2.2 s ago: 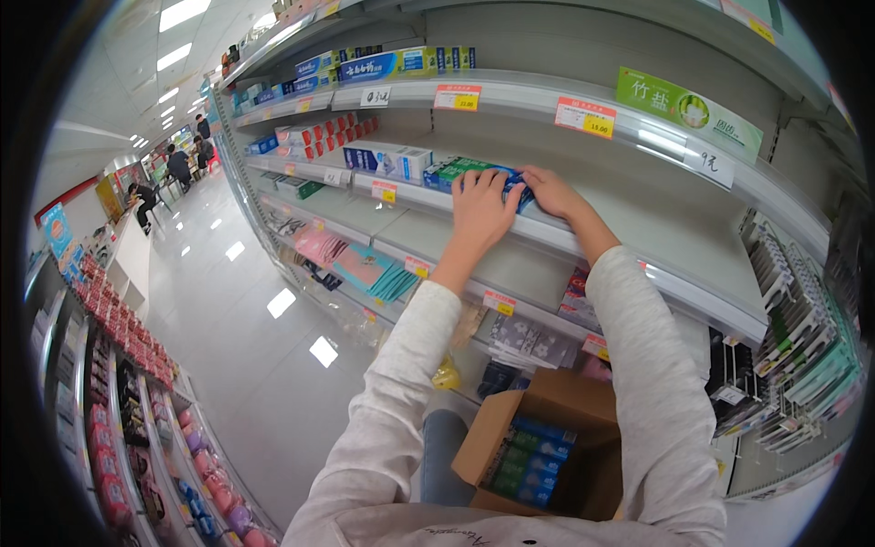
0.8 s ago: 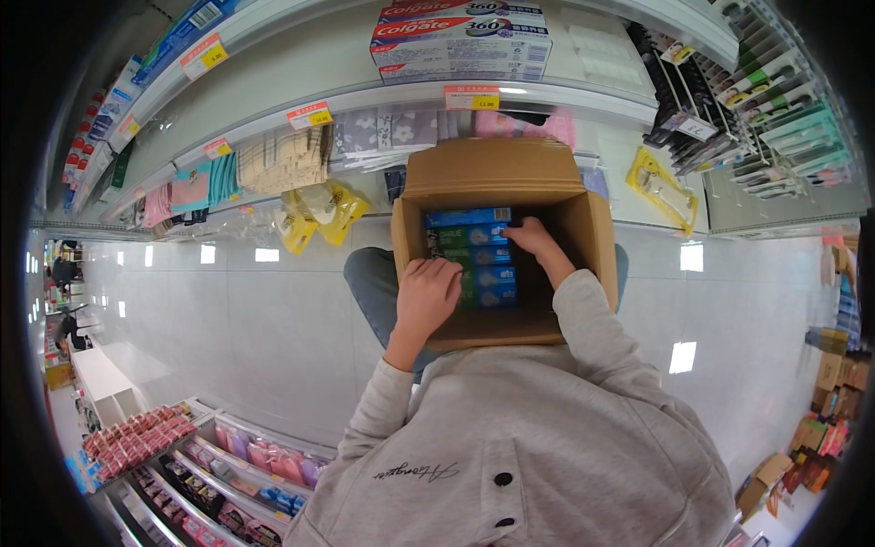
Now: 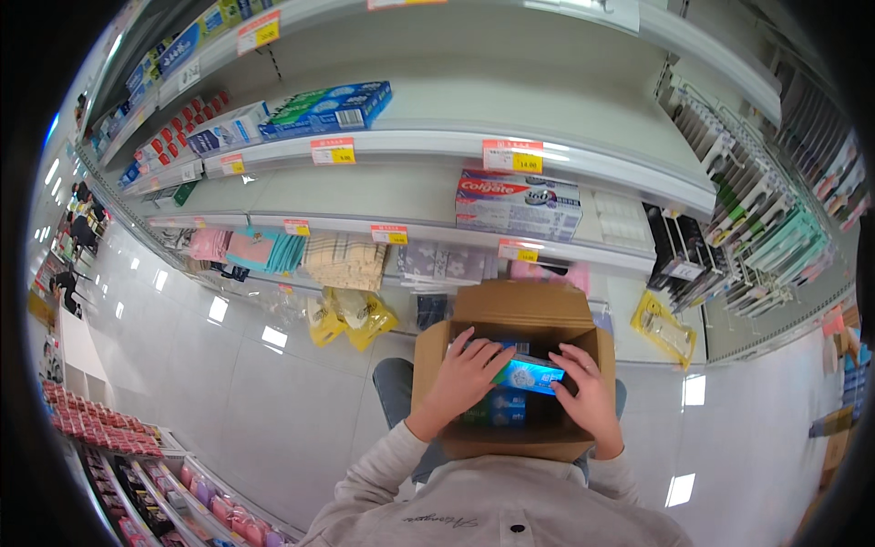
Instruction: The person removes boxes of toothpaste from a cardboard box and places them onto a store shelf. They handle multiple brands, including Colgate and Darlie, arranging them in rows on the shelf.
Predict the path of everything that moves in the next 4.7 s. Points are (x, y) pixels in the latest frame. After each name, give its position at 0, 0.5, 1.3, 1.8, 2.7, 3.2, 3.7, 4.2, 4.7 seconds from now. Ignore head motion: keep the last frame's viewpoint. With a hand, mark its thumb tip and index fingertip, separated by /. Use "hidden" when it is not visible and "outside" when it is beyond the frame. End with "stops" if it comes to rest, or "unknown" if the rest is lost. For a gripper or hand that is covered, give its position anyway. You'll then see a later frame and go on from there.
green and blue Darlie toothpaste box: (513, 372) (519, 129) (350, 85) stops
green and blue Darlie toothpaste box: hidden hidden hidden hidden (487, 397) (487, 397) (495, 384) (495, 351) (449, 99)
left hand: (490, 383)/(512, 349) (344, 105)/(338, 92) (374, 100)/(349, 92) (373, 98)/(351, 88) (497, 413)/(505, 388) (484, 408)/(492, 391) (503, 406)/(504, 387) (505, 366)/(524, 344) (363, 102)/(354, 87)
right hand: (553, 387)/(553, 357) (586, 192)/(599, 144) (388, 81)/(386, 77) (394, 62)/(390, 56) (527, 406)/(521, 403) (525, 411)/(518, 403) (533, 396)/(530, 379) (528, 376)/(533, 343) (510, 154)/(521, 108)

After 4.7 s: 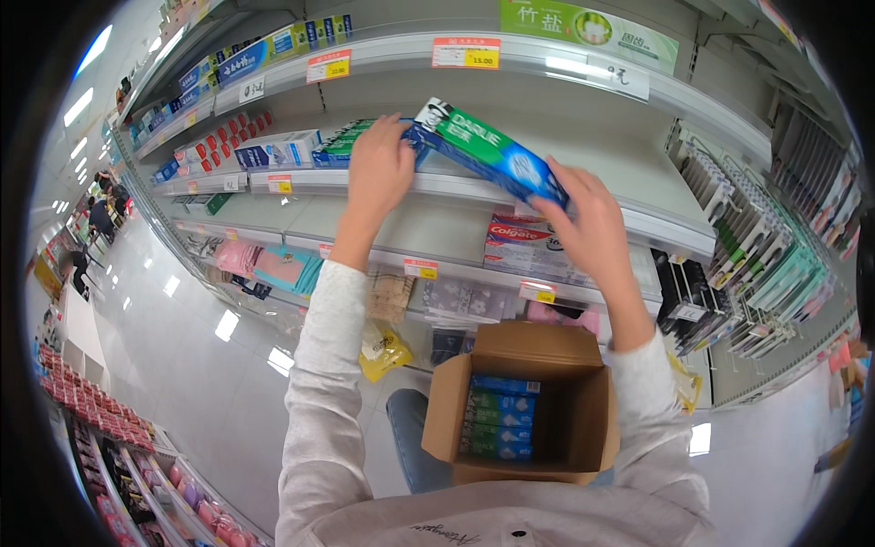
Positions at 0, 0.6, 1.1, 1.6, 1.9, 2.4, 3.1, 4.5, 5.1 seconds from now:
green and blue Darlie toothpaste box: (492, 153) (406, 112) (396, 117) (388, 113) stops
green and blue Darlie toothpaste box: hidden hidden hidden hidden hidden (498, 389) (513, 406) (474, 117) (415, 104)
left hand: (412, 145)/(404, 130) (430, 148)/(421, 136) (426, 149)/(419, 138) (422, 144)/(414, 129) (514, 287)/(522, 264) (511, 403)/(517, 385) (518, 418)/(532, 402) (422, 149)/(403, 132) (429, 147)/(418, 139)
right hand: (539, 204)/(550, 164) (435, 117)/(434, 107) (430, 115)/(425, 118) (443, 130)/(433, 114) (525, 398)/(516, 385) (528, 456)/(526, 445) (549, 421)/(561, 409) (518, 136)/(505, 109) (438, 113)/(434, 101)

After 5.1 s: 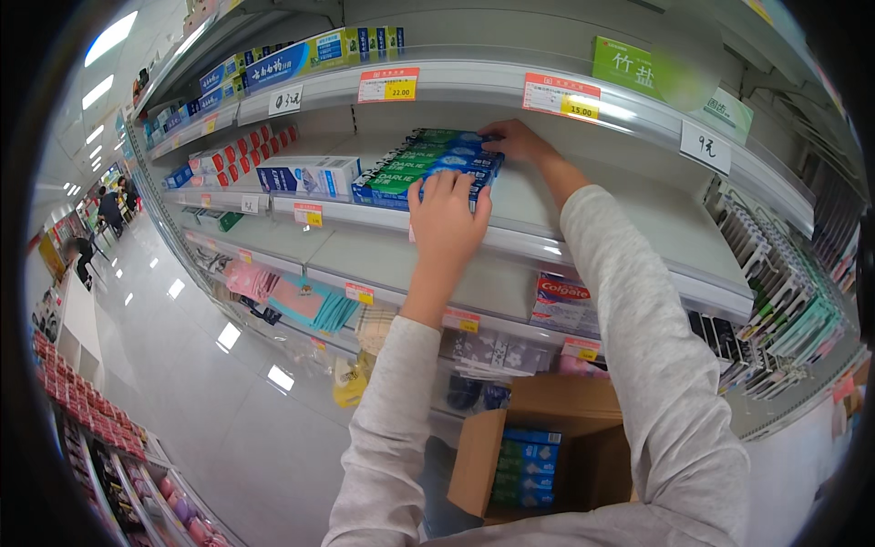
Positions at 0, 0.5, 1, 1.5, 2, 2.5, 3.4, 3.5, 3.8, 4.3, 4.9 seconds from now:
green and blue Darlie toothpaste box: hidden hidden hidden (522, 491) (521, 495) (547, 462) (479, 120) (470, 116) (460, 128) (467, 130) hidden
left hand: (483, 191)/(470, 180) (486, 190)/(475, 180) (534, 259)/(529, 228) (531, 497)/(525, 490) (510, 505)/(510, 496) (548, 472)/(559, 453) (490, 201)/(475, 186) (486, 197)/(472, 184) (485, 198)/(479, 186) (489, 196)/(483, 183) (529, 254)/(531, 232)
right hand: (482, 149)/(477, 135) (488, 137)/(483, 129) (572, 411)/(558, 397) (547, 509)/(544, 507) (557, 501)/(553, 491) (568, 486)/(572, 454) (517, 139)/(520, 108) (503, 131)/(506, 100) (487, 141)/(487, 118) (499, 131)/(496, 125) (577, 442)/(572, 429)

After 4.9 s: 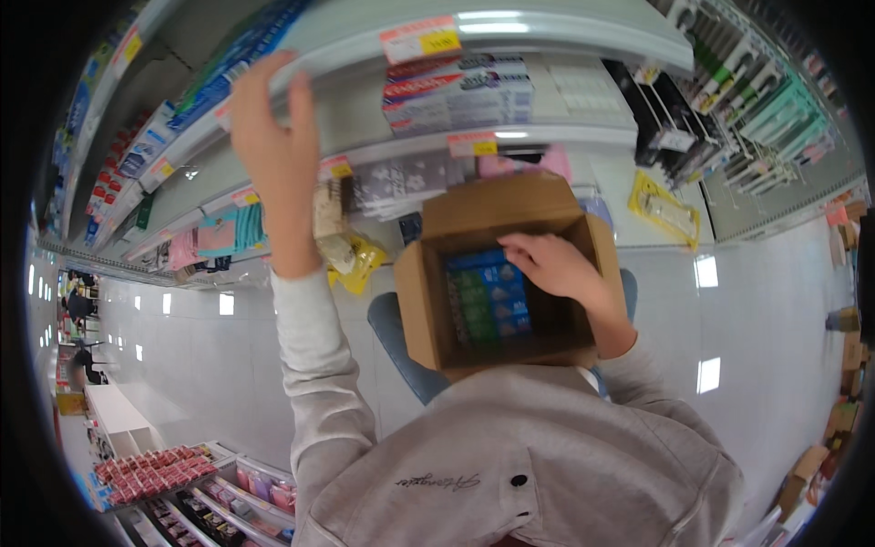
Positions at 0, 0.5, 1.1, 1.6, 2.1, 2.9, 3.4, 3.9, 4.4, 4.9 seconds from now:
green and blue Darlie toothpaste box: (480, 260) (480, 260) (479, 261) (490, 270) (530, 295) (427, 200) (251, 6) (249, 23) stops
left hand: (304, 72)/(295, 51) (505, 324)/(512, 307) (508, 280)/(508, 271) (507, 271)/(510, 263) (526, 315)/(512, 267) (397, 230)/(373, 204) (276, 45)/(260, 40) (274, 49)/(261, 44) (264, 45)/(247, 36) (484, 319)/(482, 311)
right hand: (512, 257)/(503, 242) (517, 347)/(523, 343) (518, 339)/(517, 334) (521, 332)/(525, 309) (528, 315)/(540, 278) (534, 214)/(517, 167) outside (285, 9)/outside outside (470, 244)/(466, 249)

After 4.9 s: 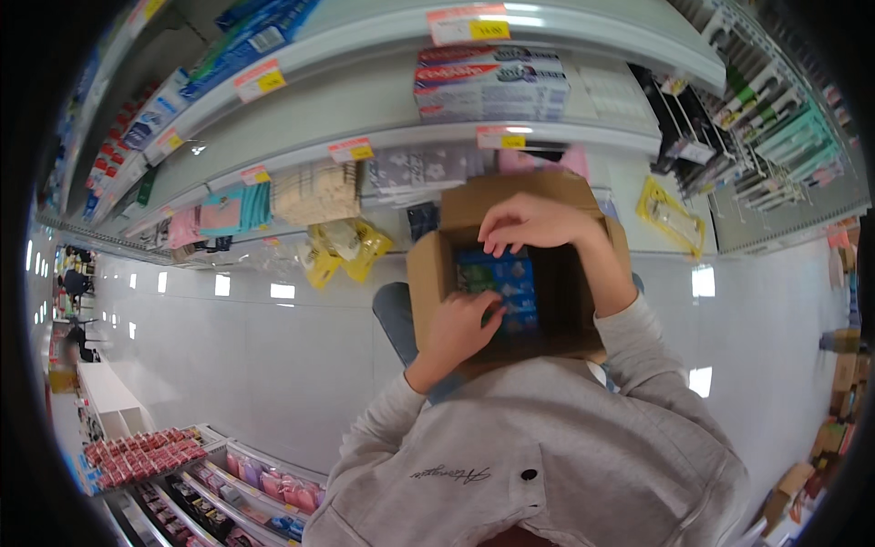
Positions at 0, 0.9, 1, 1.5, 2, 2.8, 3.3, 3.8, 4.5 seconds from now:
green and blue Darlie toothpaste box: (492, 269) (491, 265) (493, 264) (513, 284) (503, 282) outside (263, 0) stops
left hand: (498, 314)/(496, 305) (505, 332)/(504, 325) (505, 332)/(504, 325) (502, 313)/(490, 274) (470, 296)/(479, 259) (287, 35)/(251, 23) (303, 34)/(278, 23) (302, 33)/(279, 21) (324, 66)/(287, 31)
right hand: (491, 237)/(485, 243) (516, 264)/(520, 264) (513, 262)/(518, 261) (555, 282)/(552, 255) (550, 316)/(549, 286) outside outside outside (406, 93)/(382, 58)

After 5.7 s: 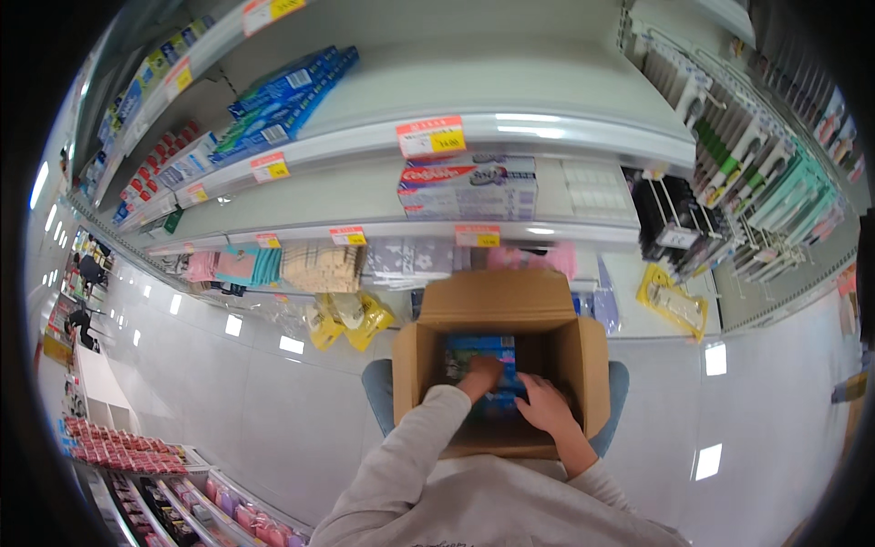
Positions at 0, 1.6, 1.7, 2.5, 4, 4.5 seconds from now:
green and blue Darlie toothpaste box: (485, 382) (255, 107) stops
green and blue Darlie toothpaste box: hidden hidden hidden (481, 392) (439, 328) (249, 125)
left hand: (488, 391)/(493, 369) (262, 125)/(243, 106) (293, 155)/(261, 124) (487, 414)/(477, 392) (438, 353)/(434, 319) (251, 146)/(246, 116)
right hand: (517, 401)/(519, 377) (291, 98)/(290, 75) (294, 105)/(285, 75) (510, 397)/(506, 383) (489, 339)/(484, 301) (284, 133)/(276, 92)

